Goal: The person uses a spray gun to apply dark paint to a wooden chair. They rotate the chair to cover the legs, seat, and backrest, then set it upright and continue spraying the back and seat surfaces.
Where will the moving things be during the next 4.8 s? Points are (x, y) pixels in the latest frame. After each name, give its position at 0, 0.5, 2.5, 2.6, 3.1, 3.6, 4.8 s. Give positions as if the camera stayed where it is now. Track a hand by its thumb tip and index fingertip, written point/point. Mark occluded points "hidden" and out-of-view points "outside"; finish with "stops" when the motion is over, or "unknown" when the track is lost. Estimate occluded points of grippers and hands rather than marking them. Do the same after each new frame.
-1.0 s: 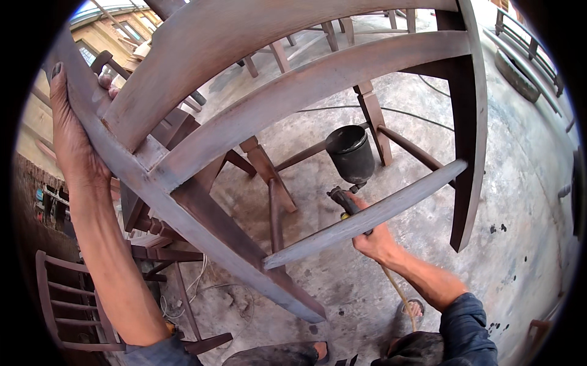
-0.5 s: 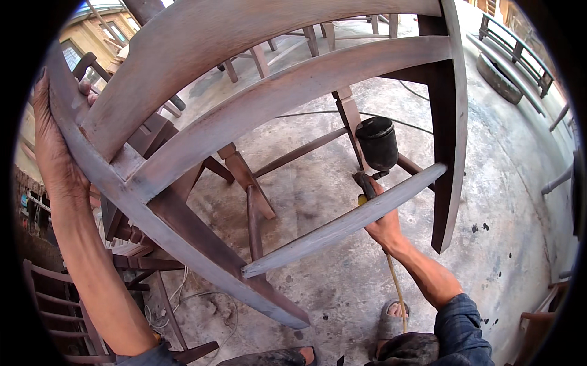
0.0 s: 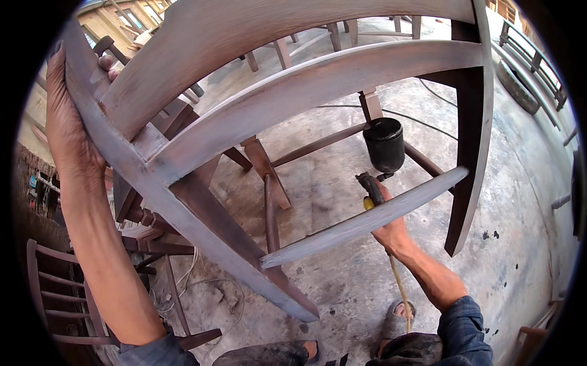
wooden chair with slatted back: (289, 95) (280, 107) (266, 111) (264, 112) (250, 112) (247, 116) (274, 122)
black spray gun with paint cup and hose: (378, 176) (333, 192) (309, 166) (307, 166) (308, 187) (300, 171) (335, 162)
right hand: (365, 205)/(372, 178) (328, 225)/(330, 194) (305, 191)/(305, 163) (305, 192)/(304, 164) (311, 214)/(305, 186) (297, 197)/(295, 167) (338, 180)/(341, 182)

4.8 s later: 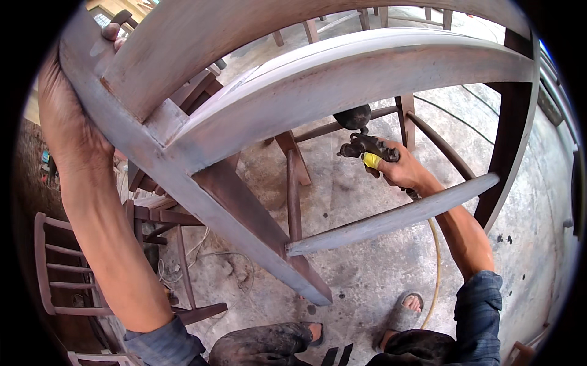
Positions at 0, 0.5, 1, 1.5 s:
wooden chair with slatted back: (307, 93) (285, 78) (282, 65) (300, 107)
black spray gun with paint cup and hose: (364, 142) (371, 165) (372, 170) (359, 140)
right hand: (367, 161)/(368, 164) (398, 182)/(392, 174) (394, 181)/(388, 173) (358, 153)/(366, 163)

